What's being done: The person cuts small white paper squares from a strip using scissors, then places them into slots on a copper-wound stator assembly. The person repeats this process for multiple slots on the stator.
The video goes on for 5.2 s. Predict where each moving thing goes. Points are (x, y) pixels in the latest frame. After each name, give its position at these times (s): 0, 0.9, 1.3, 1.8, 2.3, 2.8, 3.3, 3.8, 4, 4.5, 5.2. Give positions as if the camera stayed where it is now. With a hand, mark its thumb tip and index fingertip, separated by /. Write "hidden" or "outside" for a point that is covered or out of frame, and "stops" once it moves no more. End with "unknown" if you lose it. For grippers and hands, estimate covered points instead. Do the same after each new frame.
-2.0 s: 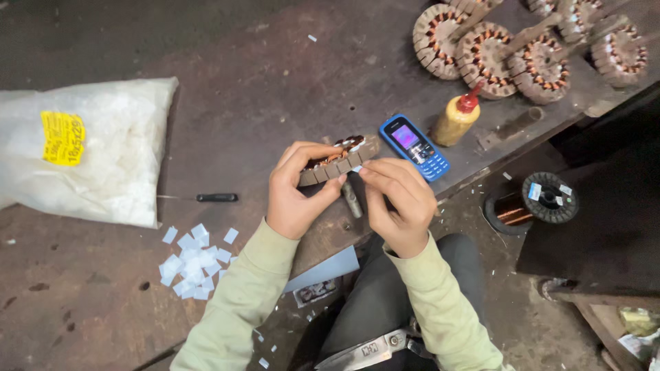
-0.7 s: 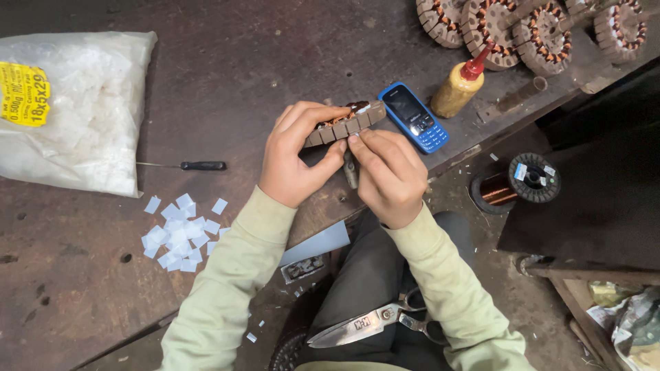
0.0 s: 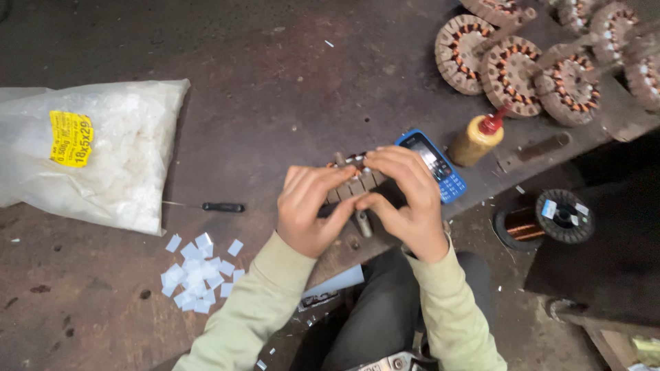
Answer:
copper-wound stator with shaft: (356, 182) (355, 191) (349, 181) (353, 174) (358, 167) (359, 163) (357, 171) (357, 172) (357, 169) (350, 169) (342, 176)
left hand: (355, 197)/(349, 171) (355, 207)/(348, 177) (358, 196)/(346, 169) (356, 189)/(342, 169) (365, 187)/(354, 165) (356, 182)/(357, 152) (356, 188)/(354, 165) (356, 188)/(353, 167) (355, 186)/(353, 163) (349, 195)/(315, 146) (282, 237)/(259, 234)
right hand: (358, 198)/(373, 162) (349, 209)/(373, 167) (350, 195)/(371, 157) (393, 343)/(388, 329) (392, 319)/(388, 304) (392, 290)/(400, 272) (377, 215)/(379, 188) (382, 216)/(375, 187) (386, 218)/(376, 181) outside/(450, 352) outside/(437, 350)

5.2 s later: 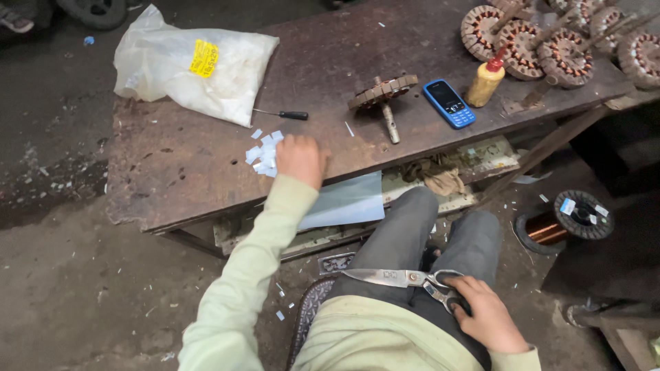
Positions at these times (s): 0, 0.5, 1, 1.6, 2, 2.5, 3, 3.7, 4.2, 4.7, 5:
left hand: (331, 149)/(315, 144) (352, 189)/(359, 182) (404, 237)/(404, 229) (404, 244)/(408, 241) (409, 243)/(410, 240) (411, 238)/(411, 237) (412, 236)/(411, 232) (410, 238)/(412, 231) (410, 239)/(412, 236) (411, 240)/(412, 239) (407, 235)/(407, 236)
right hand: (454, 309)/(443, 278) (422, 286)/(425, 260) (399, 241)/(397, 238) (397, 248)/(394, 246) (399, 246)/(396, 244) (403, 245)/(400, 243) (403, 240)/(401, 235) (406, 233)/(404, 228) (404, 238)/(402, 232) (403, 241)/(400, 237) (405, 239)/(406, 226)

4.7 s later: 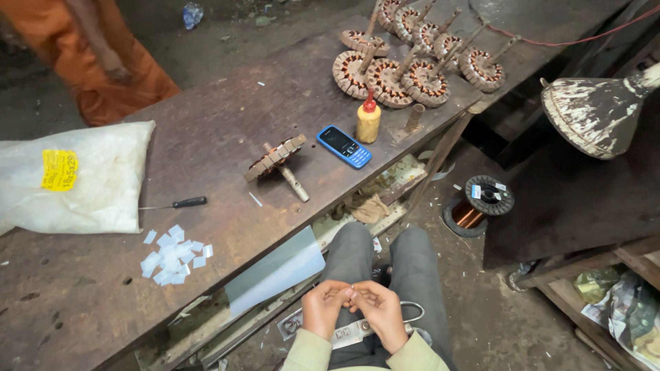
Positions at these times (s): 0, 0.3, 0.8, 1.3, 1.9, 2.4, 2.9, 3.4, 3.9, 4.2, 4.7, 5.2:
copper-wound stator with shaft: (275, 158) (275, 158) (275, 158) (275, 158) (288, 155) stops
small white paper square: (352, 289) (348, 282) (329, 219) (312, 186) (299, 158) (299, 161) (297, 160) (300, 159) (300, 160) (298, 161) (300, 159) (295, 162)
left hand: (354, 283)/(354, 280) (348, 279)/(349, 280) (318, 225)/(323, 216) (276, 177)/(258, 151) (290, 169)/(285, 148) (291, 169)/(285, 148) (292, 169)/(286, 147) (295, 167)/(288, 146) (295, 166)/(287, 145) (295, 166)/(289, 144) (296, 166)/(289, 144) (294, 169)/(281, 148)
right hand: (346, 288)/(342, 284) (347, 286)/(344, 271) (332, 228)/(329, 209) (315, 187)/(316, 175) (312, 166)/(305, 159) (313, 170)/(306, 163) (311, 174)/(299, 162) (311, 164)/(306, 160) (319, 171)/(304, 160) (313, 174)/(298, 162) (311, 170)/(299, 160) (306, 171)/(310, 141)

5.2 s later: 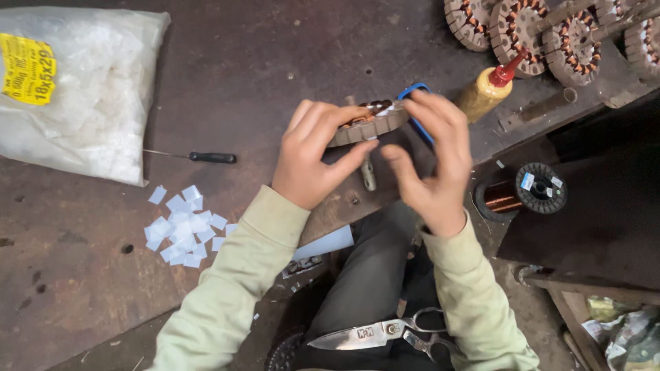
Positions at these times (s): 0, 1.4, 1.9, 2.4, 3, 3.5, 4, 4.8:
copper-wound stator with shaft: (368, 126) (363, 134) (360, 116) (364, 119) (362, 121) (358, 121) (360, 121) (352, 120)
small white paper square: (372, 138) hidden hidden hidden hidden hidden (368, 138) (326, 203)
left hand: (367, 146)/(360, 113) (360, 158)/(353, 122) (363, 137)/(356, 104) (359, 136)/(356, 107) (354, 143)/(354, 113) (348, 141)/(353, 113) (353, 138)/(354, 112) (239, 205)/(236, 190)
right hand: (382, 151)/(407, 115) (356, 155)/(386, 110) (359, 128)/(382, 89) (369, 142)/(405, 106) (380, 138)/(370, 132) (375, 138)/(363, 137) (382, 140)/(372, 149) (336, 195)/(337, 186)

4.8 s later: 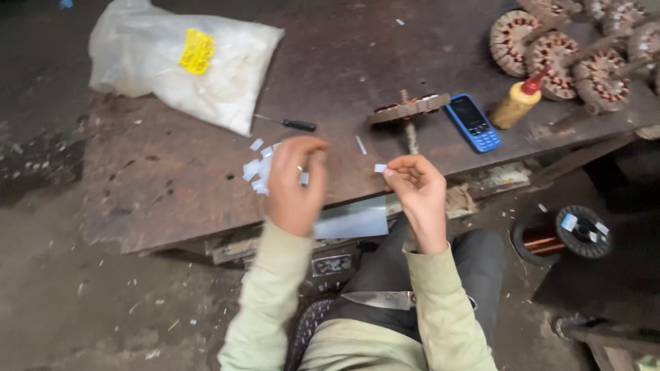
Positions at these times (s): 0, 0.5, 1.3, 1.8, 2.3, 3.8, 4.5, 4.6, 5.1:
small white paper square: hidden hidden hidden hidden (351, 213) (372, 206) (376, 214) (377, 213) (409, 203)
left hand: (317, 155)/(318, 143) (287, 142)/(290, 135) (312, 149)/(302, 127) (336, 207)/(351, 185) (352, 219)/(340, 189) (359, 217)/(353, 191) (361, 220)/(360, 210) (359, 218)/(358, 208) (396, 197)/(395, 193)
right hand: (386, 170)/(388, 163) (380, 171)/(382, 163) (424, 172)/(427, 160) (405, 178)/(404, 169) (360, 218)/(355, 208) (382, 220)/(383, 201) (395, 220)/(394, 210) (395, 222)/(393, 210) (412, 209)/(410, 192)

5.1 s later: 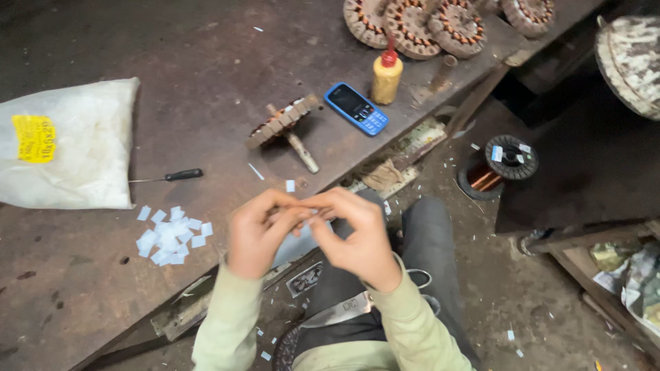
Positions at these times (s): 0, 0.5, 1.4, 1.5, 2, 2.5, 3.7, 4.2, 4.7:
small white paper square: (313, 211) (308, 127) (305, 129) (309, 127) (303, 130) (302, 126) (302, 124) (306, 122) (310, 121)
left hand: (301, 209)/(300, 205) (293, 139)/(282, 113) (296, 137)/(285, 112) (296, 138)/(286, 113) (296, 138)/(286, 113) (298, 135)/(287, 111) (299, 130)/(289, 108) stops
right hand: (316, 217)/(306, 203) (323, 131)/(321, 125) (322, 138)/(311, 130) (325, 135)/(316, 128) (322, 138)/(310, 131) (316, 139)/(304, 128) (320, 142)/(301, 125) (330, 135)/(307, 123) (332, 127)/(313, 121)

